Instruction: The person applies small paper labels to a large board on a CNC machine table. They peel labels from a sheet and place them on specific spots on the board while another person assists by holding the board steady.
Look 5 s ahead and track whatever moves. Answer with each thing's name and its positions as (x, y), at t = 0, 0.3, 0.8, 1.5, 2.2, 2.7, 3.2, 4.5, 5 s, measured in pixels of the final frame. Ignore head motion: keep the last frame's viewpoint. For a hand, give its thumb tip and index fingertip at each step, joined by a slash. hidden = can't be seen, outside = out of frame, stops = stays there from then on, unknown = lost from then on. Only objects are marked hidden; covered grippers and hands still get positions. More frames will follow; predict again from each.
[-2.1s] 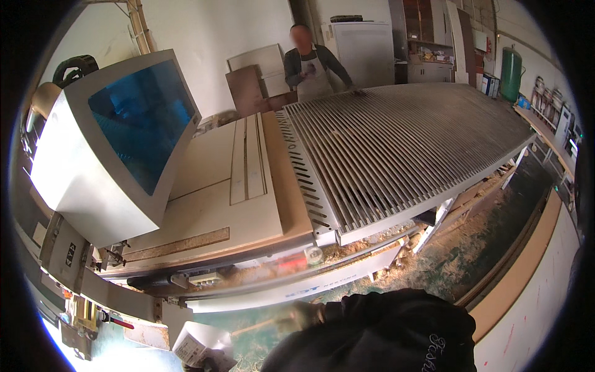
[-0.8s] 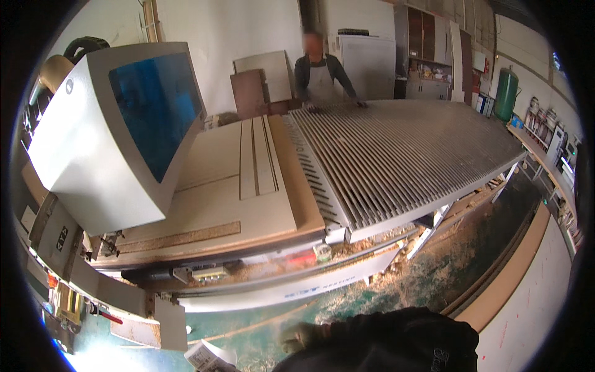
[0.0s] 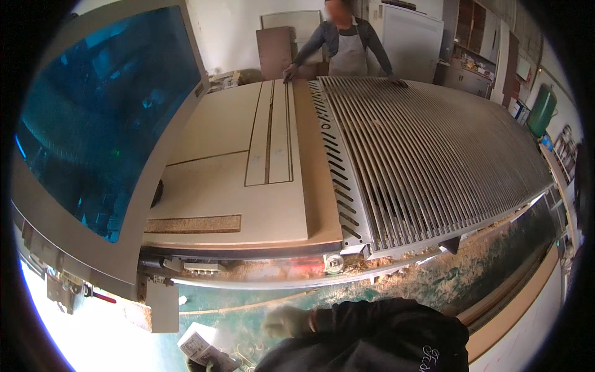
white label backing sheet: (205, 346) (200, 356) outside outside outside outside outside outside outside
left hand: (213, 360)/(200, 347) (210, 370)/(197, 358) outside outside outside outside outside outside/(180, 362) (230, 371)/(203, 354)
right hand: (269, 333)/(266, 330) (268, 339)/(262, 335) (266, 362)/(260, 354) outside/(258, 367) outside outside outside outside (227, 371)/(219, 367)

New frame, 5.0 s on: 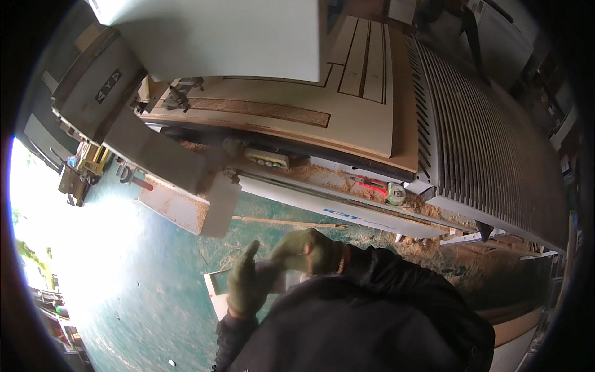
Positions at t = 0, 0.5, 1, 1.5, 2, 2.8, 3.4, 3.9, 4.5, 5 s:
white label backing sheet: (279, 277) (302, 215) (316, 207) (337, 222) hidden hidden (258, 135) (265, 138) (247, 134) (277, 125)
left hand: (275, 271)/(251, 244) (296, 228)/(295, 221) (310, 208)/(302, 194) (327, 223)/(324, 196) (360, 242)/(363, 235) (283, 172)/(279, 139) (249, 149)/(252, 141) (258, 151)/(260, 142) (241, 142)/(240, 136) (266, 132)/(274, 125)
right hand: (280, 266)/(271, 260) (313, 228)/(303, 206) (318, 211)/(313, 199) (336, 213)/(331, 209) (364, 224)/(355, 225) (293, 163)/(286, 167) (263, 149)/(265, 129) (268, 149)/(266, 149) (306, 135)/(306, 129) (306, 140)/(307, 119)

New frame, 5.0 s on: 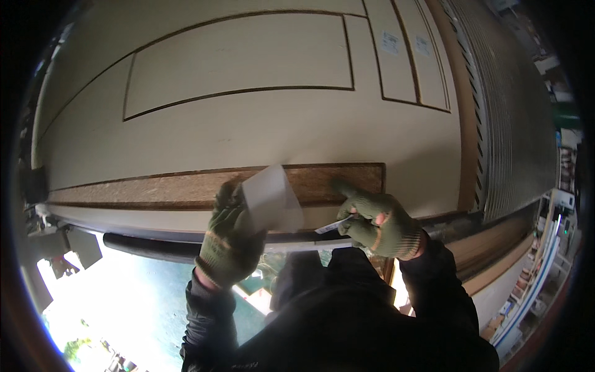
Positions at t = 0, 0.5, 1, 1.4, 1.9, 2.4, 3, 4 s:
white label backing sheet: (271, 201) (240, 247) (255, 292) (293, 345) (311, 365) (319, 355) (317, 365) outside
small printed paper label: (331, 226) (375, 183) (362, 203) (372, 251) (388, 286) (395, 296) (385, 308) (293, 368)
left hand: (260, 225)/(268, 209) (248, 274)/(245, 259) (273, 306)/(266, 300) (308, 355)/(294, 340) (332, 368)/(315, 361) (333, 358)/(314, 355) (331, 367)/(310, 364) outside
right hand: (345, 229)/(335, 182) (381, 183)/(382, 180) (372, 204)/(374, 201) (384, 257)/(379, 244) (402, 285)/(402, 279) (410, 296)/(406, 286) (398, 305)/(396, 301) (304, 368)/(297, 363)

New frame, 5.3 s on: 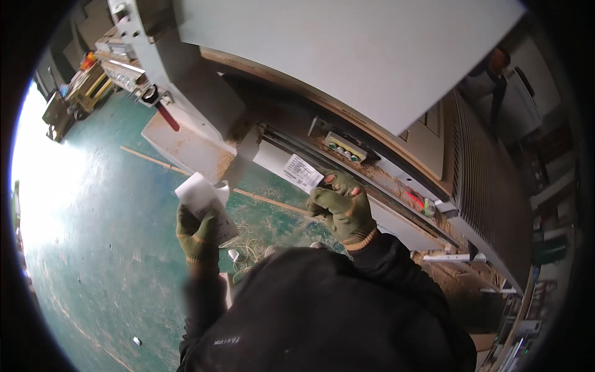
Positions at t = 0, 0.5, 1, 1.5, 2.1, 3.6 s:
white label backing sheet: (206, 205) (216, 208) (223, 208) (227, 206) (224, 204) (284, 177)
small printed paper label: (303, 174) (321, 170) (336, 169) (340, 169) (338, 169) (362, 112)
left hand: (212, 213)/(194, 190) (220, 218)/(204, 192) (226, 217)/(213, 193) (230, 213)/(216, 189) (226, 210)/(214, 188) (290, 186)/(277, 172)
right hand: (317, 193)/(310, 183) (336, 196)/(326, 186) (350, 198)/(339, 186) (351, 197)/(342, 187) (348, 196)/(340, 184) (364, 111)/(365, 113)

